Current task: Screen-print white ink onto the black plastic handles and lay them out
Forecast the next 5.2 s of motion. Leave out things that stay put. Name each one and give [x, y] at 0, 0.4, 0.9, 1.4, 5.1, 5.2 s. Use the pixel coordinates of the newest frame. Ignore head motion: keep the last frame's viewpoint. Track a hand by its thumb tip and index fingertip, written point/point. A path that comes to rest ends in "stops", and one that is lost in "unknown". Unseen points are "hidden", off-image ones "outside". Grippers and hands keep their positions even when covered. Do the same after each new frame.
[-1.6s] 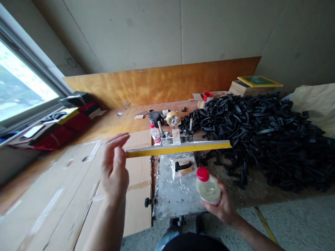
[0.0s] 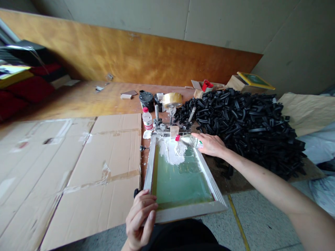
red-capped bottle of yellowish solvent: [189, 141] [192, 142] [191, 142] [190, 140] [149, 103] [149, 103]
left hand: [151, 212]/[159, 209] [151, 212]/[159, 209] [151, 211]/[159, 208] [152, 210]/[159, 208] [137, 208]/[150, 207] [138, 207]/[151, 207]
right hand: [199, 147]/[192, 134] [202, 147]/[195, 135] [201, 147]/[194, 136] [199, 146]/[193, 133] [175, 136]/[172, 130] [177, 139]/[175, 136]

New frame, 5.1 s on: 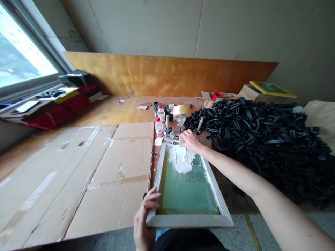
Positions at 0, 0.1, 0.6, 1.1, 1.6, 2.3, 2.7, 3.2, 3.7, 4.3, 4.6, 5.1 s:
small wooden squeegee: [183, 141] [183, 144] [176, 147] [184, 147] [187, 150] [192, 158] [198, 153] [196, 150] [181, 149] [184, 148] [177, 149] [183, 149]
right hand: [183, 145]/[180, 139] [184, 147]/[183, 145] [179, 147]/[178, 148] [187, 149]/[187, 148] [191, 151]/[189, 150] [195, 156]/[193, 158] [201, 151]/[198, 153] [199, 149]/[196, 151] [183, 147]/[183, 148] [186, 148]/[185, 149] [180, 149]/[178, 150] [185, 150]/[183, 150]

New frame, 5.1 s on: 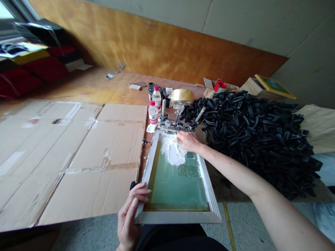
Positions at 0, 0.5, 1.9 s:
left hand: [137, 201]/[146, 204] [144, 202]/[146, 204] [143, 201]/[146, 203]
right hand: [180, 141]/[178, 141] [184, 144]/[183, 144] [188, 140]/[185, 141]

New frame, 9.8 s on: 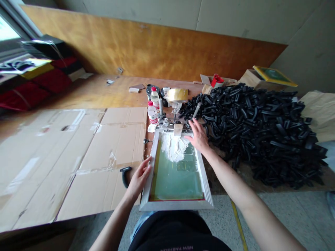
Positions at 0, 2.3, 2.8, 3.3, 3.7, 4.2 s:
aluminium screen-printing frame with green mesh: [177, 171] [173, 139] [179, 137] [177, 168] stops
small wooden squeegee: [178, 130] [178, 130] [178, 130] [178, 130] [180, 138] [179, 156]
left hand: [152, 166]/[151, 159] [122, 179]/[120, 190] [139, 135]/[143, 136] [146, 155]/[151, 154] [155, 167]/[152, 160] [154, 167]/[151, 161]
right hand: [188, 135]/[189, 123] [207, 150]/[205, 146] [179, 157]/[174, 154] [198, 141]/[199, 138] [177, 140]/[175, 138] [180, 154]/[178, 155]

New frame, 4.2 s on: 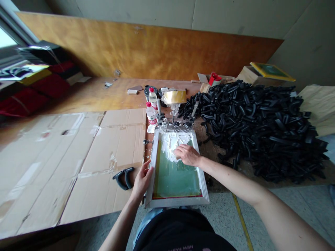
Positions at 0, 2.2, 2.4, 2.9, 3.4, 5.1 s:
aluminium screen-printing frame with green mesh: [176, 168] [176, 161] [176, 169] [176, 168] [177, 171] [173, 135]
small wooden squeegee: [177, 155] [180, 127] [180, 127] [179, 151] [178, 130] [180, 120]
left hand: [155, 167]/[152, 161] [140, 150]/[150, 150] [154, 169]/[149, 161] [154, 169]/[151, 161] [148, 163]/[148, 159] [116, 171]/[117, 178]
right hand: [180, 153]/[177, 154] [198, 140]/[194, 140] [183, 134]/[183, 122] [179, 153]/[180, 155] [177, 131]/[174, 120] [215, 142]/[216, 144]

